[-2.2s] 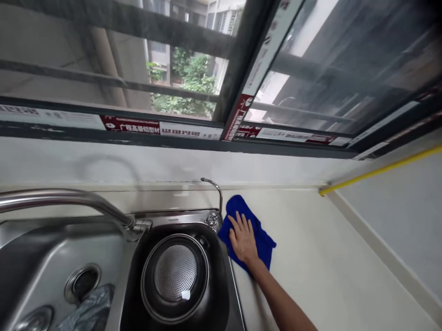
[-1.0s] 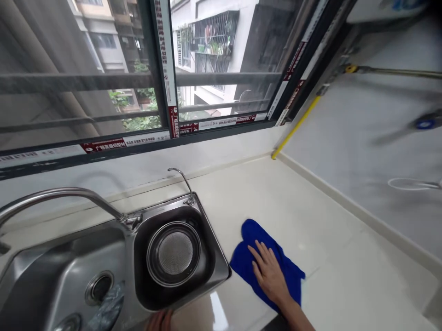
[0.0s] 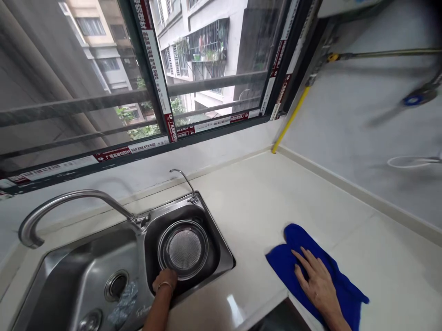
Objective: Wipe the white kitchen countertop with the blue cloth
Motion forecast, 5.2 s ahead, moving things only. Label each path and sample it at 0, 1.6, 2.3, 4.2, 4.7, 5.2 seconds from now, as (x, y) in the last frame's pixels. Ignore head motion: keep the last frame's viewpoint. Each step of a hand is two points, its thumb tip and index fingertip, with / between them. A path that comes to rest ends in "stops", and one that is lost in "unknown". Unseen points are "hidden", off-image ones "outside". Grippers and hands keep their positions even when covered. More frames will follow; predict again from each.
blue cloth: (314, 276) (316, 275) (314, 275) (313, 274) (312, 270) outside
steel pot with perforated strainer insert: (183, 249) (192, 243) (169, 241) (182, 251) (193, 245) hidden
left hand: (175, 269)/(172, 274) (176, 243)/(173, 242) (156, 242)/(153, 242) (164, 257)/(161, 260) (180, 239)/(182, 230) (253, 226)/(249, 215)
right hand: (296, 268)/(294, 251) (297, 264)/(294, 250) (297, 263)/(294, 249) (294, 263)/(292, 249) (297, 259)/(291, 244) (345, 317)/(340, 292)

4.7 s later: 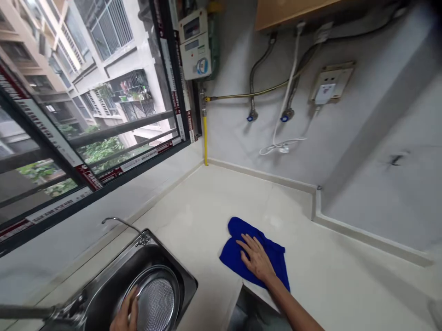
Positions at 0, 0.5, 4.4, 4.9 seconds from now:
blue cloth: (253, 255) (291, 284) (250, 238) (194, 248)
steel pot with perforated strainer insert: (153, 302) hidden (143, 319) (143, 319)
left hand: (132, 305)/(134, 291) (195, 244)/(193, 234) unknown
right hand: (242, 252)/(235, 241) (281, 279)/(271, 261) (236, 232)/(237, 221) (182, 250)/(182, 237)

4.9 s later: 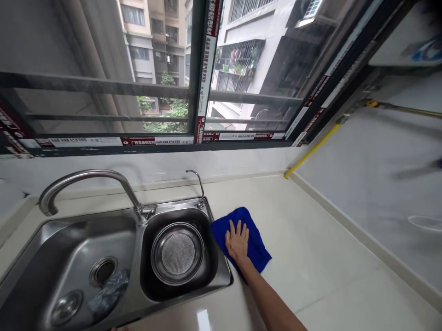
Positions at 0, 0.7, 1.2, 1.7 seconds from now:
blue cloth: (240, 240) (273, 293) outside outside
right hand: (230, 233)/(233, 222) (258, 288)/(255, 269) outside/(331, 330) outside

